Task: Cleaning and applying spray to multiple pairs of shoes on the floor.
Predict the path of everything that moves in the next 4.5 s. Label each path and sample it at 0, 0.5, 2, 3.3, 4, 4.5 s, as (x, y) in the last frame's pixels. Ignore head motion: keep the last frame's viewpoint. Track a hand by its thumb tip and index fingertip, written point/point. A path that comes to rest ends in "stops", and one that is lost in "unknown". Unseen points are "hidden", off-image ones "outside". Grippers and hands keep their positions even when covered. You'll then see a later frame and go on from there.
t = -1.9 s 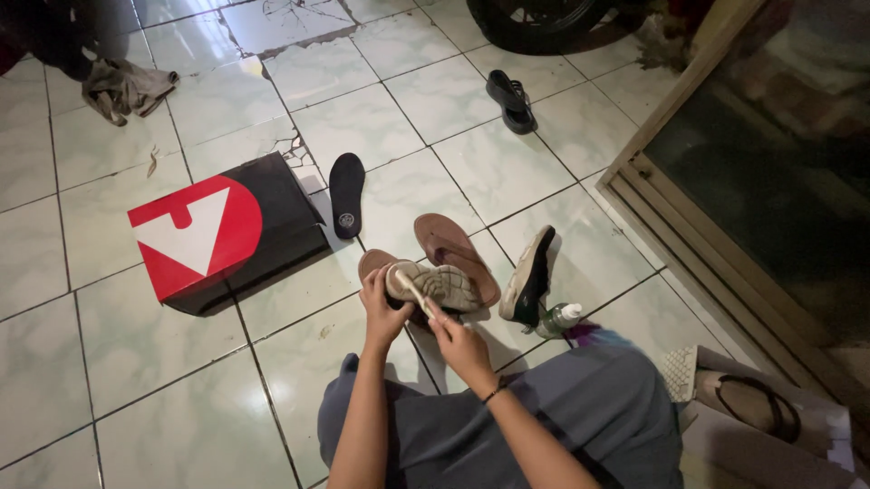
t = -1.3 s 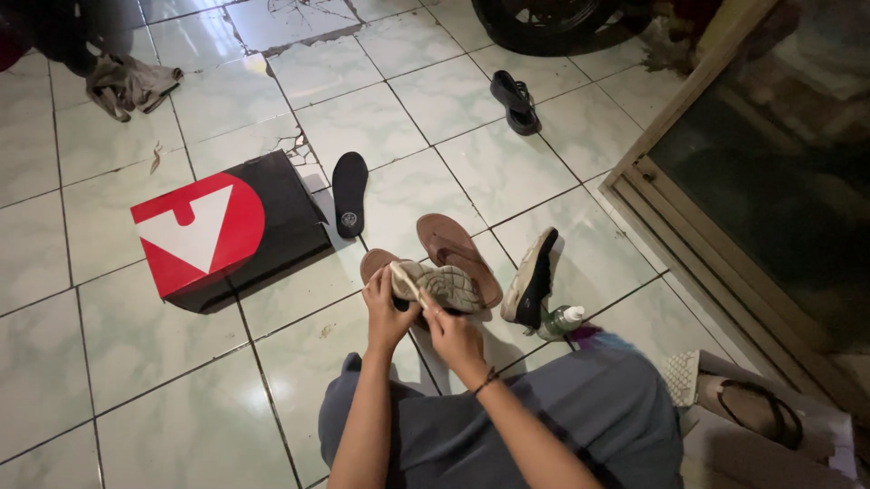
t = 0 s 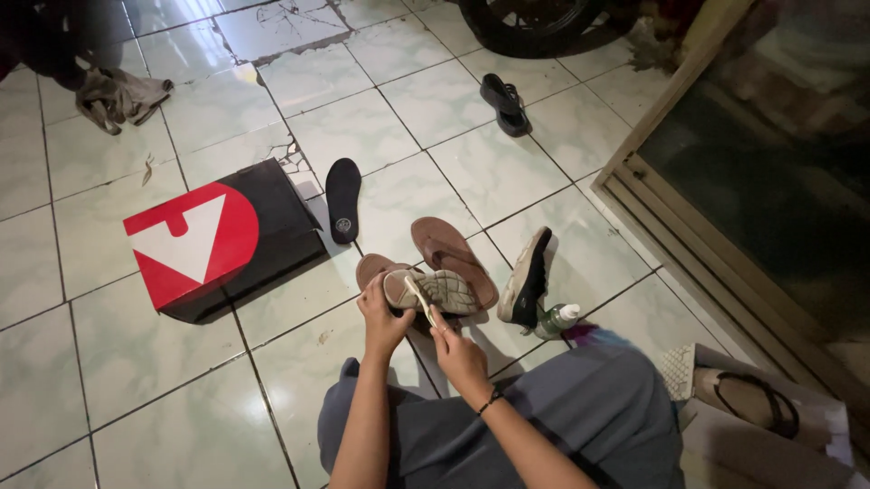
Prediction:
black sneaker with cream sole: (430, 292) (432, 292) (431, 292) (432, 291) (438, 294) (450, 298)
cream toothbrush: (423, 302) (426, 287) (427, 314) (435, 301) (431, 310) (437, 323)
left hand: (410, 309)/(385, 271) (410, 309)/(390, 270) (408, 309)/(382, 271) (413, 311)/(383, 273) (412, 313)/(388, 279) (429, 320)/(404, 285)
right hand: (432, 331)/(433, 305) (434, 311)/(434, 288) (433, 346)/(435, 320) (442, 326)/(442, 304) (437, 333)/(439, 310) (445, 342)/(447, 321)

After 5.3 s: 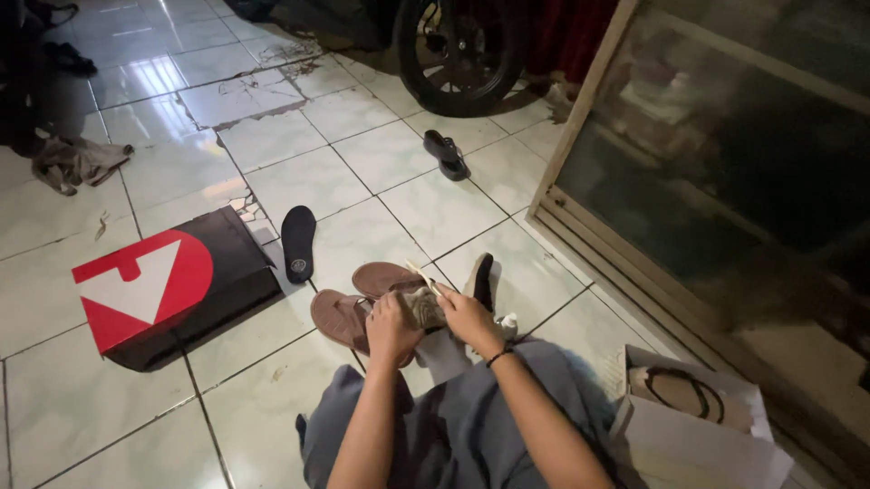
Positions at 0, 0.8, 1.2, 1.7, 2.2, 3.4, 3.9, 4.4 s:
black sneaker with cream sole: (420, 310) (415, 268) (424, 271) (427, 270) (424, 270) stops
cream toothbrush: (428, 283) (421, 279) (423, 279) (422, 279) (428, 277) (443, 279) (440, 269) (427, 268)
left hand: (417, 327)/(394, 293) (399, 295)/(378, 263) (399, 303)/(388, 266) (402, 303)/(389, 265) (404, 301)/(385, 264) (409, 294)/(389, 263) (407, 291)/(384, 263) (405, 299)/(381, 269)
right hand: (438, 299)/(438, 286) (433, 291)/(434, 290) (432, 292)/(432, 293) (432, 298)/(432, 295) (436, 302)/(432, 276) (452, 302)/(446, 275) (447, 290)/(442, 270) (437, 290)/(429, 266)

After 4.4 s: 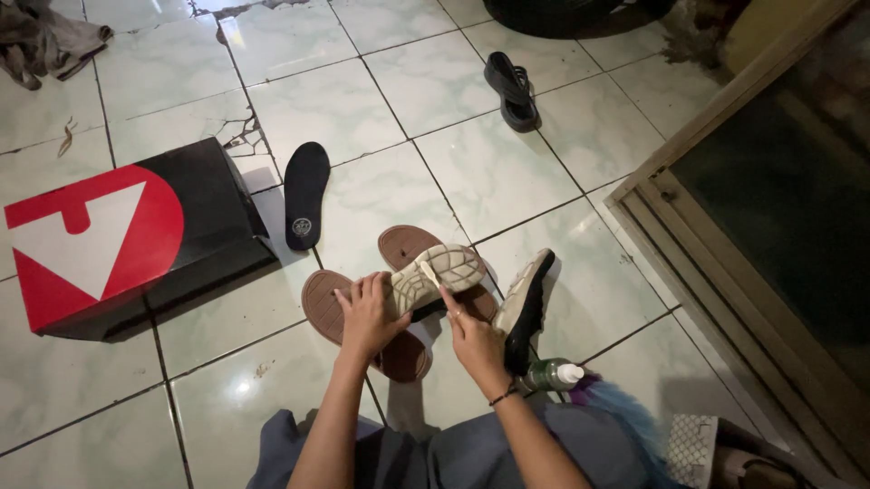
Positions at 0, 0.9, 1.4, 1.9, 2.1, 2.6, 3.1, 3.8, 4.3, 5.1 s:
cream toothbrush: (439, 288) (465, 279) (450, 283) (441, 293) (462, 287) (440, 297) (440, 296) (456, 297) stops
right hand: (449, 317)/(442, 288) (467, 303)/(468, 275) (455, 310)/(450, 281) (446, 323)/(444, 294) (465, 315)/(463, 289) (448, 326)/(443, 297) (449, 325)/(446, 295) (463, 325)/(460, 298) (460, 311)/(460, 284) (455, 321)/(457, 292)

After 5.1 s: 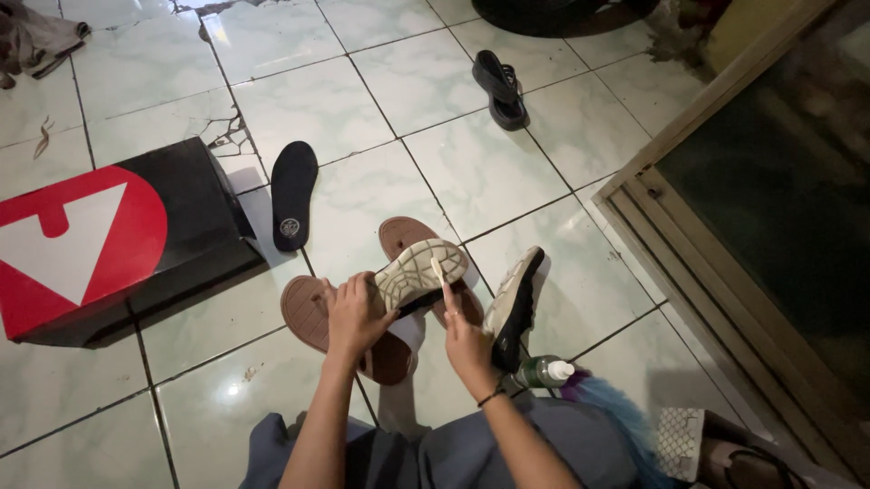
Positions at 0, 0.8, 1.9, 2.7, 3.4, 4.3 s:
black sneaker with cream sole: (413, 277) (414, 277) (417, 283) (390, 257) (396, 271) (412, 268)
cream toothbrush: (444, 287) (444, 278) (459, 280) (438, 279) (437, 279) (427, 289)
left hand: (396, 313)/(371, 274) (395, 316)/(375, 269) (396, 320)/(378, 274) (385, 299)/(369, 263) (378, 294)/(355, 290) (387, 304)/(382, 292)
right hand: (447, 317)/(448, 287) (448, 303)/(451, 275) (458, 307)/(465, 276) (441, 309)/(445, 282) (442, 310)/(443, 283) (436, 316)/(434, 289)

